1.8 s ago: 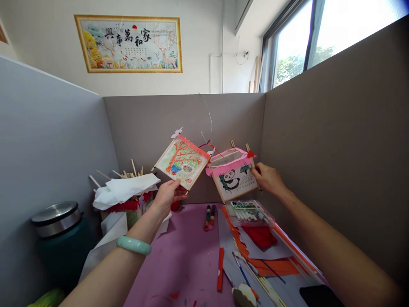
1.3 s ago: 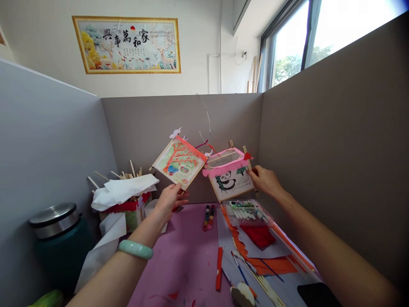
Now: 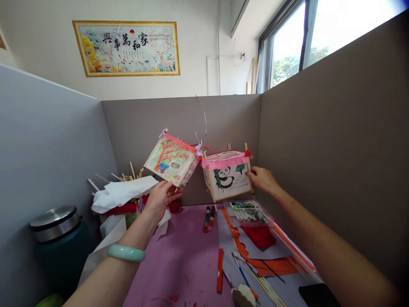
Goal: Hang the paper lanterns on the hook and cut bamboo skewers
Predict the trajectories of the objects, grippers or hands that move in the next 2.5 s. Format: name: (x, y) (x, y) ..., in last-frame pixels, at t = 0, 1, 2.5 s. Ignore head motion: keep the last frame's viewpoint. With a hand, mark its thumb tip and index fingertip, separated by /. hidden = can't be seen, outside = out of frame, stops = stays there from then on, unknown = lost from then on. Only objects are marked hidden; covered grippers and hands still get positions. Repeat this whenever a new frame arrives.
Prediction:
left hand: (173, 182)/(175, 182) (185, 188)/(185, 191) (187, 287)/(191, 298)
right hand: (247, 172)/(248, 176) (243, 176)/(246, 180) (220, 291)/(212, 291)

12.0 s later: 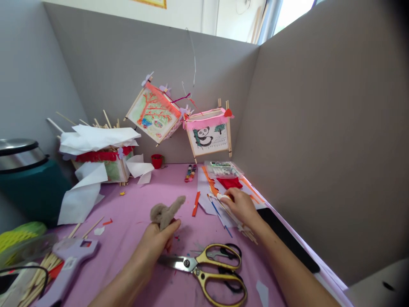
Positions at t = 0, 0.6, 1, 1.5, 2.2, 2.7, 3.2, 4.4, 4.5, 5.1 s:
grey-brown furry piece: (166, 213) (162, 216) (159, 217) (134, 213) (136, 210) (139, 209) (141, 211) (135, 210) (134, 210) (122, 212)
blue paintbrush: (219, 215) (216, 206) (215, 200) (164, 211) (168, 220) (180, 229) (181, 238) (170, 230) (169, 229) (164, 217)
blue paintbrush: hidden hidden hidden hidden hidden (230, 203) hidden (176, 228) (174, 228) (172, 217)
white rabbit-shaped cutout: (222, 197) (236, 195) stops
left hand: (180, 220)/(176, 234) (176, 222)/(173, 232) (174, 225)/(169, 238) (160, 211)/(167, 207) (163, 211)/(163, 211) (163, 212)/(162, 217) (165, 213)/(165, 218) (163, 212)/(162, 214) (162, 212)/(162, 214) (155, 208)/(156, 210)
right hand: (222, 197)/(225, 198) (213, 205)/(215, 206) (226, 197)/(226, 201) (183, 213)/(185, 221) (182, 224)/(184, 232) (192, 214)/(194, 223) (235, 203)/(235, 205) (190, 239)/(191, 241) (185, 242)/(190, 245) (186, 226)/(190, 230)

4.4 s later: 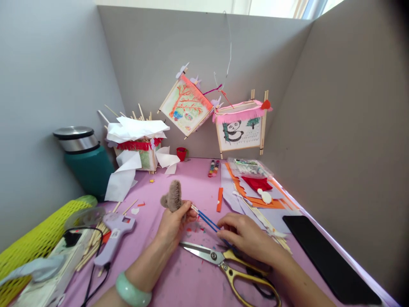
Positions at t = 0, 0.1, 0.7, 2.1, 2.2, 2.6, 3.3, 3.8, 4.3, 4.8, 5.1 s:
blue paintbrush: (206, 221) (205, 220) (202, 208) (182, 140) (180, 141) (176, 139) stops
blue paintbrush: (209, 220) (208, 220) (204, 208) (183, 140) (181, 142) (178, 141) stops
strip of small paint pots: (213, 168) (213, 168) (213, 168) (213, 168) (213, 168) (213, 168) (213, 173) (215, 165) (207, 161) stops
orange paper strip: (220, 200) (220, 200) (220, 200) (220, 200) (220, 200) (220, 200) (220, 200) (220, 200) (220, 200) (214, 182) (242, 174)
right hand: (220, 233)/(220, 235) (214, 235)/(219, 239) (215, 219)/(219, 224) (178, 146)/(180, 146) (178, 147)/(180, 146) (177, 145)/(180, 144) (202, 163)/(203, 165) (202, 170)/(206, 169) (210, 175)/(216, 178) (220, 190)/(222, 193) (239, 177)/(244, 181)

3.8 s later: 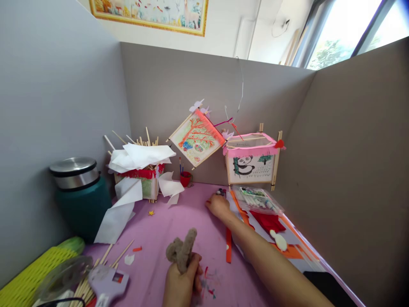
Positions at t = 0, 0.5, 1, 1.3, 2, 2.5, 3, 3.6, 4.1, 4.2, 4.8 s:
strip of small paint pots: (220, 194) (212, 190) stops
orange paper strip: (229, 245) (229, 245) (225, 226) (256, 216) hidden hidden hidden hidden hidden hidden hidden
large gold-handled scissors: outside outside outside outside outside outside (268, 250) (263, 233) (275, 244) stops
bunch of bamboo skewers: (297, 295) (297, 295) (297, 295) (297, 295) (297, 295) (297, 295) (297, 295) (297, 295) (297, 295) (292, 282) (262, 268)
left hand: (200, 252)/(201, 265) (201, 253)/(202, 268) (203, 257)/(202, 272) (203, 257)/(203, 274) (199, 254)/(200, 261) (199, 255)/(198, 260) stops
right hand: (208, 202)/(211, 200) (218, 211)/(225, 215) (231, 234)/(233, 237) (252, 218)/(256, 222) outside outside (282, 267)/(282, 265) (270, 243)/(273, 242) outside (292, 284)/(295, 289) (291, 300)/(284, 294)

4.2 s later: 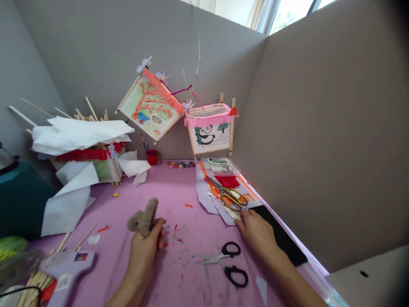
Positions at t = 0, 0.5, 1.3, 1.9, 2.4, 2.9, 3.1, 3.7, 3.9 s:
grey-brown furry piece: (144, 219) (143, 219) (136, 222) (143, 218) (142, 217) (138, 214) (139, 214) (130, 217) (136, 218)
bunch of bamboo skewers: (233, 214) (213, 211) (142, 215) (153, 207) (152, 205) (150, 213) (150, 213) (141, 214) (129, 213)
white paper scrap: hidden (229, 227) (184, 235) (173, 238) (176, 234) stops
left hand: (165, 219)/(164, 224) (164, 219)/(164, 223) (159, 218)/(164, 207) (163, 219)/(165, 222) (161, 217)/(164, 218) (159, 215)/(162, 214) (160, 214)/(163, 215) (153, 216)/(157, 211) (159, 219)/(163, 215)
right hand: (239, 218)/(241, 220) (237, 228)/(234, 225) (177, 231)/(178, 243) (164, 236)/(159, 245) (166, 229)/(168, 242) (216, 192)/(216, 195) (216, 195)/(214, 195) (182, 210)/(173, 196) (164, 236)/(161, 249)

